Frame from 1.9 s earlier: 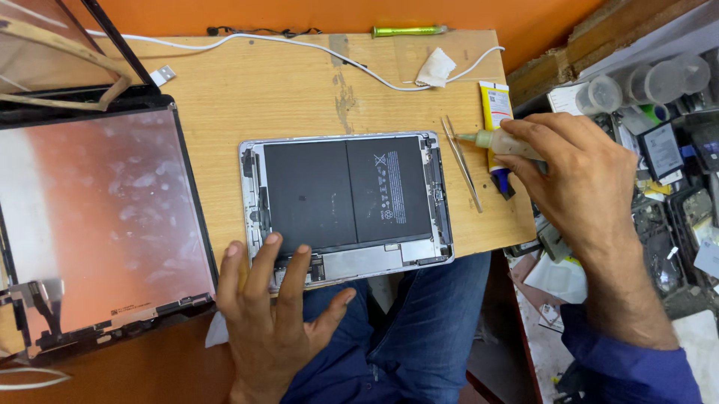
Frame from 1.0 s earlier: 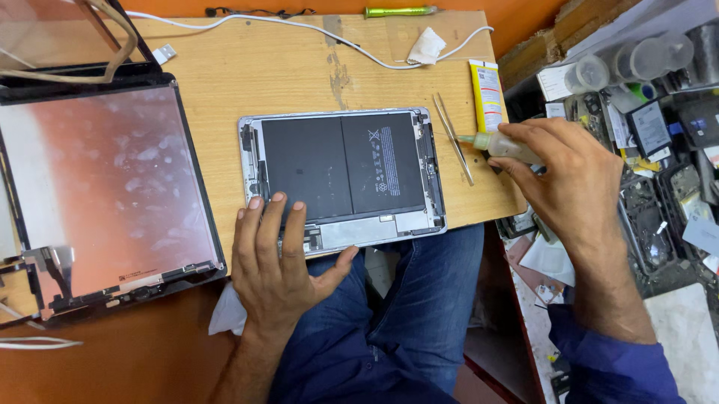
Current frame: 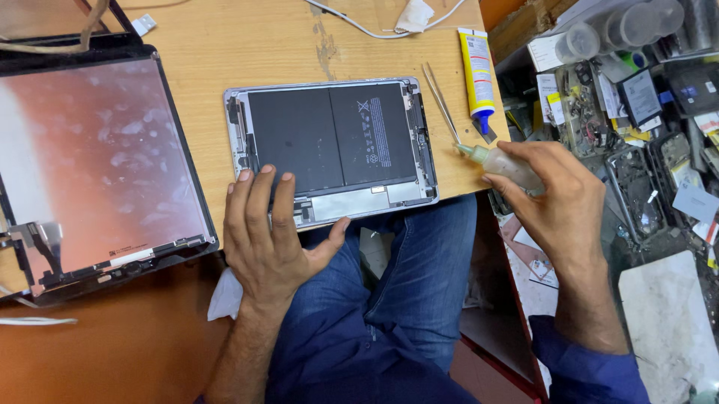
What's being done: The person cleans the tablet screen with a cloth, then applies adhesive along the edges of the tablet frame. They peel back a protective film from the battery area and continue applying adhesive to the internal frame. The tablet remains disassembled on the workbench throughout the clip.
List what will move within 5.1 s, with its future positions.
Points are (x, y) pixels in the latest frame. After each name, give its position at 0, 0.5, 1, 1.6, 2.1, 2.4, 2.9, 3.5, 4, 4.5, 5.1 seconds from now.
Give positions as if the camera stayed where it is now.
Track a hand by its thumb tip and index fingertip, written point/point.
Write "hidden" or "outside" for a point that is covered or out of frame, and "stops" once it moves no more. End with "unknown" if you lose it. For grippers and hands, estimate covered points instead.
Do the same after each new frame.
opened tablet body with black battery: (330, 155) (332, 153) (331, 151) (330, 148) (332, 152) (337, 159) (331, 165) (345, 163) (349, 165) (346, 153) (346, 167)
small needle-tip squeeze bottle: (506, 167) (503, 177) (506, 196) (508, 217) (514, 187) outside outside (167, 6) stops
small dark scraper blade: (486, 132) (486, 132) (486, 132) (486, 132) (486, 132) (486, 132) (486, 132) (494, 137) (501, 141) (519, 196) (381, 70)
left hand: (348, 215)/(289, 176) (348, 212)/(288, 175) (347, 210)/(291, 175) (348, 208)/(292, 175) (347, 215)/(290, 178) (351, 220)/(295, 181) (339, 219)/(286, 183) (334, 226)/(282, 194) (332, 224)/(285, 188) (352, 226)/(312, 187) (366, 263)/(364, 225)
right hand: (487, 178)/(505, 144) (485, 190)/(503, 156) (491, 208)/(509, 176) (495, 227)/(510, 195) (507, 200)/(512, 157) (375, 5)/outside (170, 14)/outside (508, 184)/(510, 172) (477, 207)/(516, 162) (525, 208)/(562, 190) (382, 74)/(386, 54)

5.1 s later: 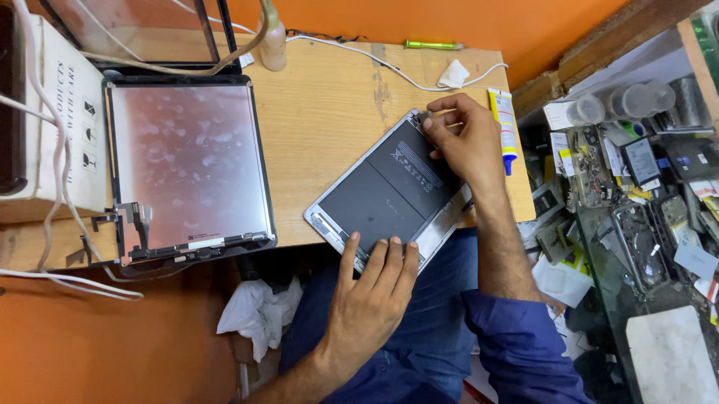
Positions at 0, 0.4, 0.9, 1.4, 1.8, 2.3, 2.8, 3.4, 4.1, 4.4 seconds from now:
small dark scraper blade: (424, 119) (417, 116) (415, 117) (417, 117) (400, 137) (403, 136) (393, 149) (364, 174) (357, 176) (362, 168)
left hand: (405, 280)/(408, 244) (413, 297)/(400, 243) (409, 293)/(403, 242) (408, 293)/(404, 242) (407, 293)/(403, 243) (410, 292)/(405, 242) (410, 288)/(404, 239) (408, 279)/(401, 235) stops
right hand: (428, 121)/(433, 106) (420, 115)/(424, 103) (418, 115)/(424, 109) (412, 122)/(420, 116) (404, 130)/(409, 124) (397, 136)/(404, 129) (382, 147)/(389, 142) (370, 158)/(377, 151) (362, 160)/(369, 151) (356, 165)/(362, 156)

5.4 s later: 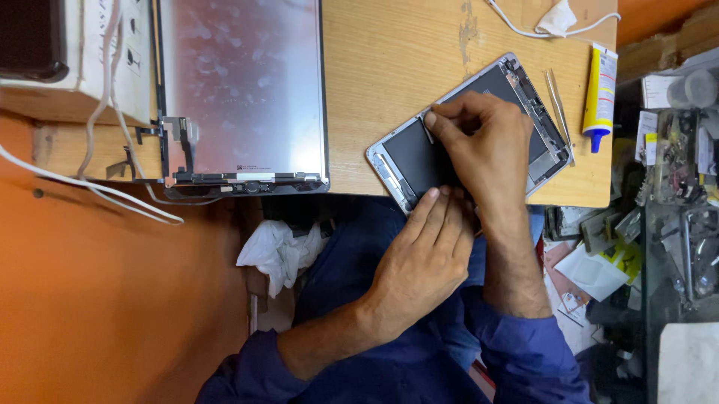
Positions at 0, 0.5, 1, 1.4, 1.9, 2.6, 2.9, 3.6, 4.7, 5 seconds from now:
opened tablet body with black battery: (467, 145) (469, 143) (467, 141) (470, 143) (470, 148) (465, 163) (460, 164) (461, 162) (463, 152) (461, 148)
small dark scraper blade: (427, 128) (403, 141) (378, 153) (378, 152) (381, 159) (515, 72) (498, 82) (471, 99) (424, 130) (391, 146)
left hand: (459, 247)/(460, 211) (456, 249)/(455, 216) (454, 250)/(455, 220) (454, 247)/(456, 218) (457, 258)/(462, 210) (461, 270)/(463, 210) (458, 265)/(465, 208) (458, 262)/(463, 206) (456, 256)/(457, 208) (452, 247)/(450, 216)
right hand: (418, 123)/(427, 114) (407, 134)/(413, 123) (386, 142)/(394, 131) (381, 148)/(384, 134) (398, 153)/(400, 143) (524, 66)/(530, 61) (507, 70)/(516, 66) (482, 86)/(488, 83) (426, 117)/(434, 111) (403, 125)/(412, 117)

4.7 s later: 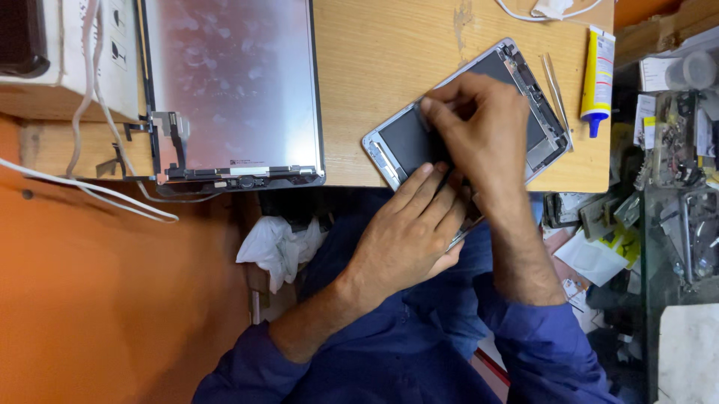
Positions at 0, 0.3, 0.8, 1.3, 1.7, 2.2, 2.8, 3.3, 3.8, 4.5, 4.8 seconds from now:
opened tablet body with black battery: (463, 136) (461, 132) (463, 133) (464, 132) (464, 133) (461, 131) (456, 146) (471, 158) (493, 173) (484, 160) (481, 161)
small dark scraper blade: (422, 114) (389, 132) (375, 141) (374, 140) (360, 145) (376, 127) (545, 148) (547, 152) (549, 156) (451, 65) (452, 70)
left hand: (458, 242)/(458, 193) (454, 233)/(451, 201) (455, 235)/(449, 211) (454, 235)/(448, 213) (455, 240)/(448, 214) (445, 235)/(452, 189) (443, 240)/(449, 192) (442, 255)/(459, 197) (452, 283)/(472, 202) (493, 252)/(488, 212) (486, 249)/(496, 190)
right hand: (424, 101)/(432, 96) (401, 110)/(410, 101) (387, 123)/(396, 113) (386, 128)/(393, 117) (368, 136)/(373, 125) (385, 117)/(390, 110) (545, 154)/(566, 134) (526, 240)/(525, 230) (557, 161)/(553, 155) (457, 59)/(462, 46) (456, 64)/(460, 55)

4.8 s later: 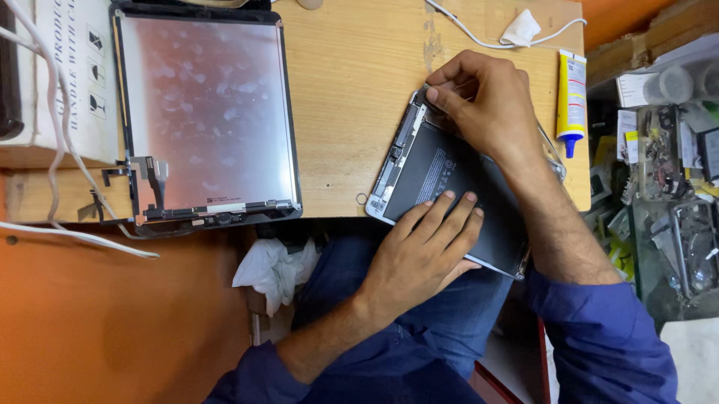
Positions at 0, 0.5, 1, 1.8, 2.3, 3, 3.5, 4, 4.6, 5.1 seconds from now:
small dark scraper blade: (428, 97) (423, 96) (421, 101) (420, 109) (416, 107) (411, 118) (406, 127) (401, 145) stops
left hand: (473, 269)/(477, 212) (470, 265)/(474, 213) (469, 254)/(473, 213) (464, 244)/(472, 213) stops
right hand: (431, 91)/(435, 82) (426, 92)/(432, 84) (423, 93)/(429, 85) (422, 98)/(428, 94) (411, 109)/(420, 100) (411, 118)/(417, 110) (404, 126)/(410, 120) (401, 137)/(407, 127) stops

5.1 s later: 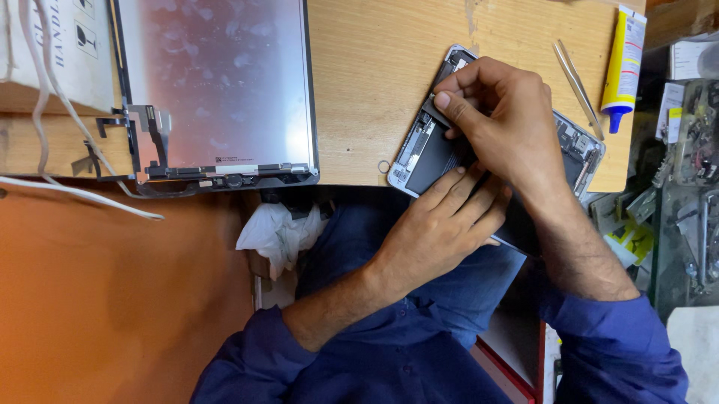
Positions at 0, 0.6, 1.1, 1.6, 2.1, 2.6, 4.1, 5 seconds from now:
small dark scraper blade: (436, 110) (424, 141) (435, 111) (429, 119) (429, 122) (423, 124) (412, 146) (405, 162)
left hand: (490, 226)/(503, 188) (488, 232)/(500, 195) (487, 226)/(498, 195) (488, 230)/(498, 194) (488, 233)/(500, 193) (486, 228)/(489, 200) (478, 226)/(482, 211) (475, 229)/(479, 215)
right hand: (437, 98)/(443, 93) (432, 143)/(434, 120) (436, 122)/(443, 99) (433, 121)/(437, 104) (430, 122)/(434, 110) (424, 128)/(429, 116) (415, 144)/(421, 128) (410, 160)/(414, 148)

